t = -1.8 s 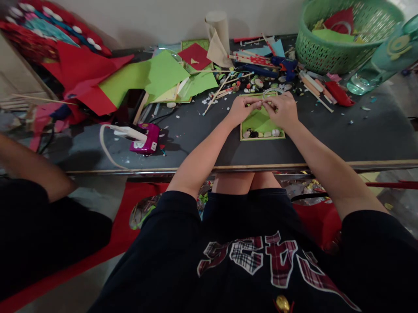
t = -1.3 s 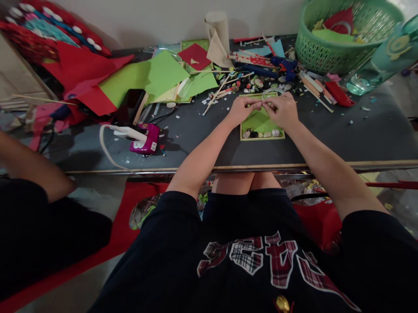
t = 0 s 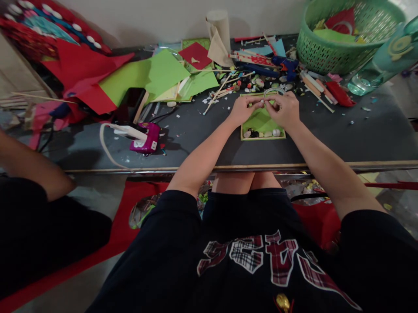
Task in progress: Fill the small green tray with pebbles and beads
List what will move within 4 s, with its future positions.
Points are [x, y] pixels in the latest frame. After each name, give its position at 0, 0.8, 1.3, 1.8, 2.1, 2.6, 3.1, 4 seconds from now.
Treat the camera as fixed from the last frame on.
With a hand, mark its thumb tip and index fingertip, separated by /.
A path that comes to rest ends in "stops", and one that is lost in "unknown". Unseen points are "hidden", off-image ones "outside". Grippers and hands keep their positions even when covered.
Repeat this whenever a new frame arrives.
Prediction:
right hand: [264, 101]/[263, 102] [262, 102]/[262, 103] [263, 104]/[264, 107] [262, 107]/[264, 107] [263, 109]/[263, 109] [264, 110]/[264, 109] [264, 112]/[265, 111] [279, 92]/[277, 95]

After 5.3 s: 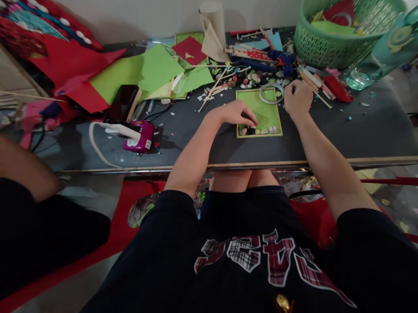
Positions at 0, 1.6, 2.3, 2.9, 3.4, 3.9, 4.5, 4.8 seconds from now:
white tape roll: [271, 94] [271, 94] [272, 93] [277, 73] [287, 74] [303, 69] [283, 75] [284, 74]
left hand: [255, 126]/[257, 127] [256, 126]/[254, 128] [257, 126]/[255, 125] [255, 103]/[252, 104] [236, 99]/[232, 102] [243, 88]/[244, 85] [242, 88]/[246, 86] [251, 96]/[254, 97]
right hand: [290, 87]/[286, 94] [288, 88]/[284, 93] [264, 103]/[270, 105] [272, 88]/[270, 90] [277, 89]/[275, 90] [292, 79]/[291, 81] [295, 75]/[287, 79] [300, 73]/[288, 77]

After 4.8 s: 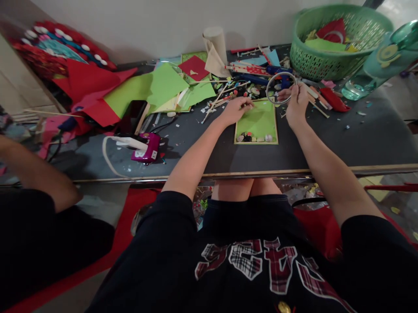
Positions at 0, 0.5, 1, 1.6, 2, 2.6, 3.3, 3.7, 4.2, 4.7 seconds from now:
white tape roll: [281, 88] [271, 93] [261, 96] [258, 98] [257, 97] [257, 98] [267, 89] [273, 90] [268, 97] [268, 97]
small white pebble: [251, 106] [256, 111] [260, 123] stops
left hand: [251, 107]/[254, 108] [263, 113]/[260, 111] [261, 106]/[261, 111] [263, 108]/[259, 110] [260, 105]/[258, 108] [258, 104]/[258, 105] unknown
right hand: [296, 86]/[285, 89] [283, 93]/[276, 95] unknown

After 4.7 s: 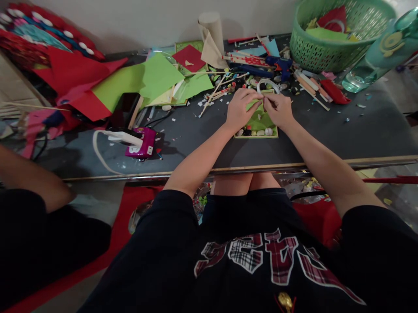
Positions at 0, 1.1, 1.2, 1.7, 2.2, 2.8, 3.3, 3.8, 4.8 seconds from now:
white tape roll: [268, 89] [289, 89] stops
small white pebble: [259, 116] [259, 116] [259, 116] [259, 116] [260, 117] [259, 99] [257, 97] [258, 99] [258, 103]
left hand: [262, 102]/[263, 98] [256, 99]/[259, 94] [257, 100]/[260, 95] [257, 98]/[262, 91] [263, 118]/[262, 117] [260, 99]/[259, 100] [259, 100]/[259, 95] [259, 101]/[259, 96] [260, 104]/[259, 102]
right hand: [260, 98]/[261, 109] [263, 96]/[264, 95] [261, 98]/[263, 98] [261, 97]/[264, 96] [265, 92]/[266, 95] [260, 100]/[260, 101] [261, 100]/[260, 101] [261, 99]/[260, 100] [255, 104]/[262, 105]

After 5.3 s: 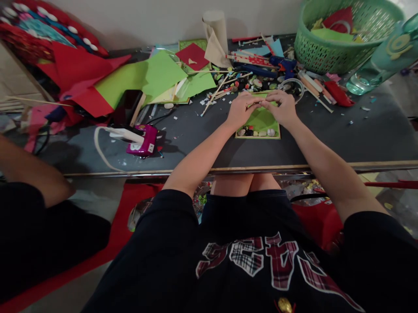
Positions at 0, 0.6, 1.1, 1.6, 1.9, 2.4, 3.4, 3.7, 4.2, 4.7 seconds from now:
left hand: [264, 103]/[265, 100] [260, 99]/[262, 95] [262, 100]/[261, 98] [262, 106]/[261, 100] [262, 107]/[261, 103] [262, 107]/[259, 105] [261, 106]/[261, 98] [260, 107]/[258, 100] [260, 108]/[258, 102] [247, 97]/[246, 96]

